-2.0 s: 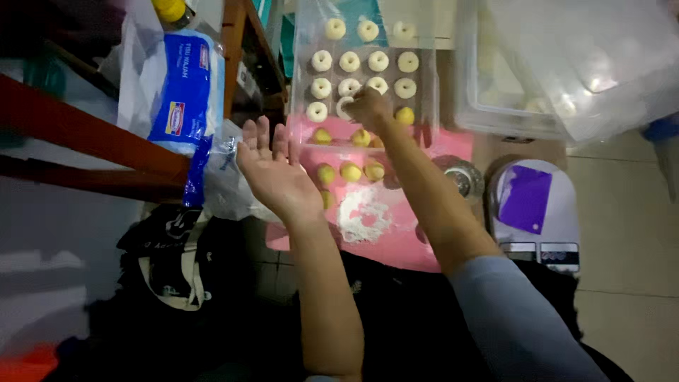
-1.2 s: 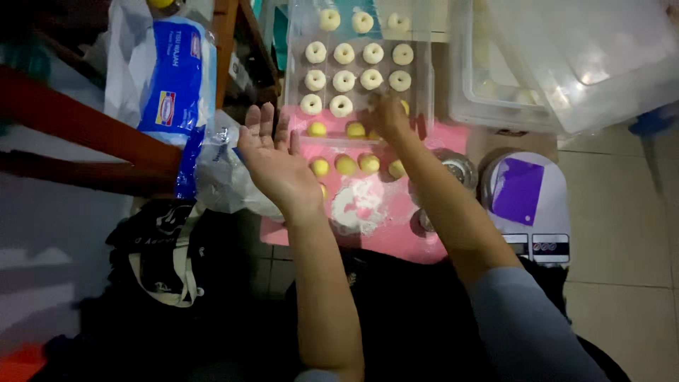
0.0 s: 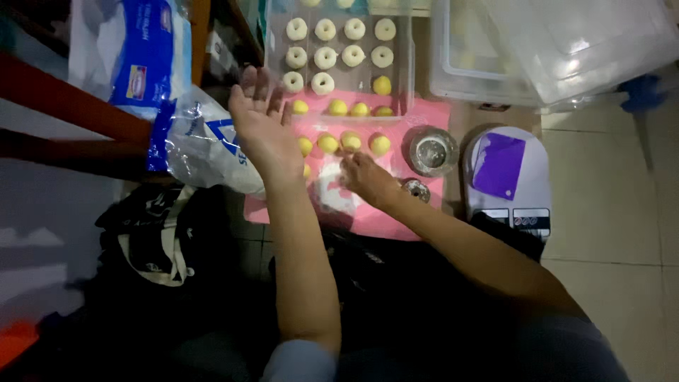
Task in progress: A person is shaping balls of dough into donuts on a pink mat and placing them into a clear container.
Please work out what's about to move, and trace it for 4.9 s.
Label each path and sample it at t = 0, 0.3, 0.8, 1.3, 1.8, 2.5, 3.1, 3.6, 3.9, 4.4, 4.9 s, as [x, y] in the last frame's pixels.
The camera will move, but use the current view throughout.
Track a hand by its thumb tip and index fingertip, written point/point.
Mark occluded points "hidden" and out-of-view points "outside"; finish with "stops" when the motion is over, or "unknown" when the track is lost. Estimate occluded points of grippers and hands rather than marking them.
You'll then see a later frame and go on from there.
piece of donut dough: hidden hidden hidden hidden [348, 167] [349, 174] [344, 182] [382, 180] stops
small round metal donut cutter: [415, 192] [415, 192] [415, 192] [415, 192] [415, 192] [415, 192] [415, 192] [415, 192] [404, 189] [381, 177] [389, 177]
left hand: [235, 94]/[251, 72] [240, 88]/[258, 67] [244, 88]/[263, 67] [250, 88]/[270, 68] [254, 86]/[270, 66] [253, 85]/[270, 66] [251, 86]/[269, 65] [252, 83]/[269, 67] [257, 80]/[274, 63] [262, 80]/[277, 64] [260, 80]/[279, 61]
right hand: [352, 175]/[344, 166] [344, 190]/[351, 172] [355, 168]/[360, 178] [346, 181]/[336, 171] [359, 171]/[358, 176] [353, 168]/[356, 172] [353, 194]/[345, 188] [389, 171]/[385, 163] [414, 187]/[412, 185] [389, 179]/[383, 169] [398, 176]/[378, 156]

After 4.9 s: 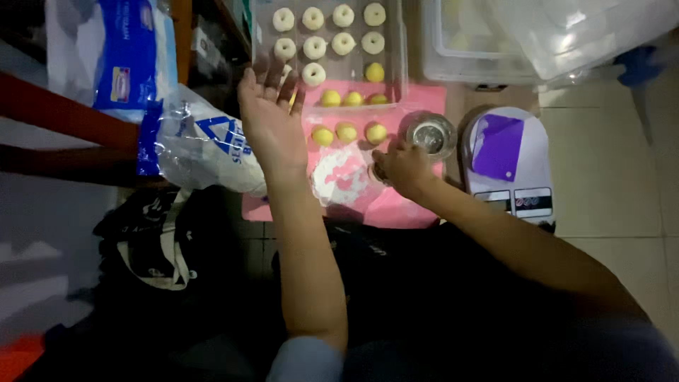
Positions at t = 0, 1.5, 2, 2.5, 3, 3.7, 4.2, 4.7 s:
piece of donut dough: [375, 174] [375, 174] [375, 174] [375, 174] [376, 170] [370, 124] [370, 132] [371, 135]
small round metal donut cutter: [384, 170] [375, 171] [382, 169] [407, 179] [410, 181] [415, 187] stops
left hand: [245, 78]/[263, 57] [245, 76]/[260, 58] [242, 79]/[259, 58] [242, 77]/[258, 58] [244, 77]/[259, 60] [381, 141]/[370, 131] [378, 127]/[367, 129] [376, 133]/[364, 139]
right hand: [393, 168]/[373, 148] [381, 167]/[377, 163] [395, 167]/[382, 151] [389, 173]/[396, 149] [389, 166]/[379, 160] [375, 138]/[374, 128] [391, 120]/[383, 112] [389, 124]/[385, 122]

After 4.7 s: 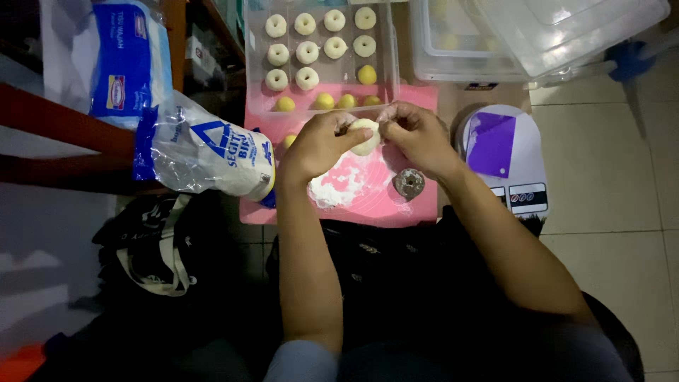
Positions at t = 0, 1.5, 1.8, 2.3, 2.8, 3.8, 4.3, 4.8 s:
piece of donut dough: [363, 136] [359, 111] [354, 107] [356, 106] [353, 102] [366, 118] [365, 116] [364, 110]
left hand: [368, 134]/[358, 141] [363, 100]/[355, 105] [356, 96]/[353, 99] [359, 97]/[354, 104] [356, 93]/[351, 96] [371, 113]/[367, 106] [370, 112]/[365, 102] [363, 104]/[358, 104]
right hand: [381, 125]/[378, 123] [369, 126]/[369, 122] [368, 125]/[366, 121] [356, 126]/[360, 119] [377, 112]/[373, 100] [384, 110]/[380, 110] [386, 111]/[382, 107] [386, 115]/[377, 108]

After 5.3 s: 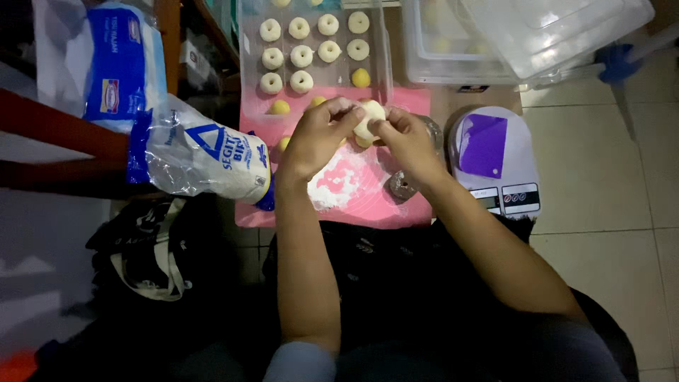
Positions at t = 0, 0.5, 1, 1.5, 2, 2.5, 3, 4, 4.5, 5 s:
piece of donut dough: [368, 120] [386, 103] [373, 96] [361, 96] [355, 108] [361, 122] [364, 122] [369, 113] [338, 71] [328, 78]
left hand: [361, 108]/[365, 116] [373, 100]/[368, 102] [380, 115]/[362, 94] [375, 109]/[353, 92] [357, 96]/[362, 109] [334, 83]/[345, 99] [340, 91]/[345, 102] [335, 90]/[351, 120] [213, 83]/[233, 78] [203, 80]/[228, 74]
right hand: [367, 127]/[363, 123] [383, 108]/[383, 116] [387, 93]/[373, 106] [387, 88]/[367, 93] [383, 89]/[367, 100] [415, 85]/[354, 128] [420, 74]/[350, 123] [367, 112]/[371, 121] [340, 71]/[348, 61] [337, 69]/[341, 69]

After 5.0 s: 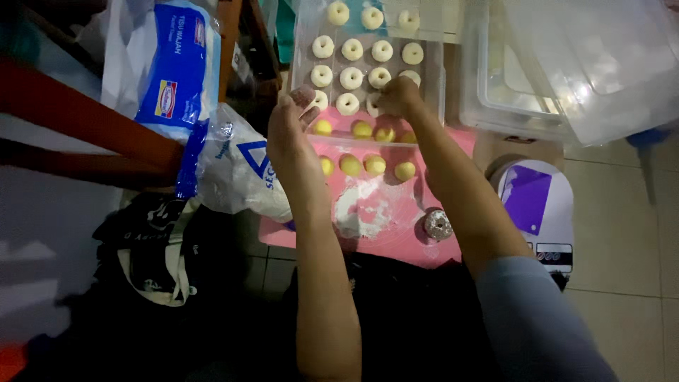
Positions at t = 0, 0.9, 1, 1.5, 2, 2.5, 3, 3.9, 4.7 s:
yellow dough ball: hidden [367, 191] [355, 190] [350, 201] [349, 204] [350, 198] [351, 192] [359, 192] [362, 198]
left hand: [284, 105]/[305, 100] [297, 103]/[312, 92] [309, 114]/[307, 98] [309, 112]/[328, 100] [303, 109]/[327, 99] [308, 112]/[326, 103] [314, 109]/[331, 96] stops
right hand: [382, 93]/[385, 94] [366, 195]/[353, 182] [355, 195]/[342, 178] [353, 210]/[347, 190] [353, 205]/[354, 208] [357, 204]/[345, 191] [366, 199]/[354, 190] [359, 191]/[367, 196] [361, 198]/[358, 196]

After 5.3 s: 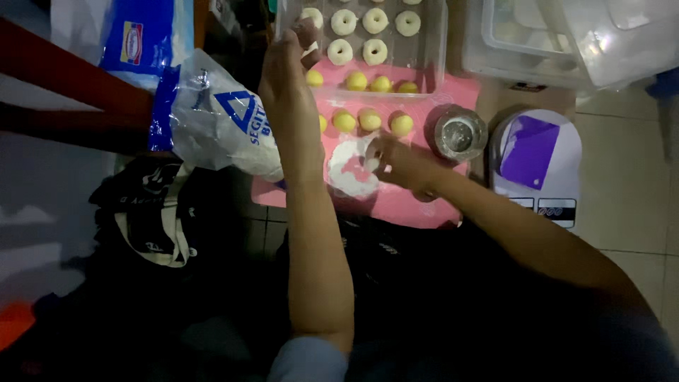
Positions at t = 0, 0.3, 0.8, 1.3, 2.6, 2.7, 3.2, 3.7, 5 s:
yellow dough ball: [371, 161] [393, 167] [399, 164] hidden hidden hidden hidden hidden hidden
small round metal donut cutter: [428, 191] [428, 191] [432, 181] [408, 168] [408, 165] [412, 165] [404, 170] [412, 156] [416, 159]
left hand: [290, 45]/[302, 26] [305, 45]/[314, 27] [311, 42]/[316, 25] [313, 49]/[312, 32] [325, 48]/[306, 37] [329, 46]/[322, 28] [328, 49]/[321, 31] [335, 39]/[340, 23] [328, 31]/[321, 15]
right hand: [375, 173]/[367, 166] [394, 167]/[400, 162] [419, 174]/[421, 172] [402, 166]/[400, 157] [404, 171]/[395, 166] [402, 168]/[396, 166] [398, 179]/[383, 163] [401, 162]/[393, 152] [402, 161]/[397, 141]

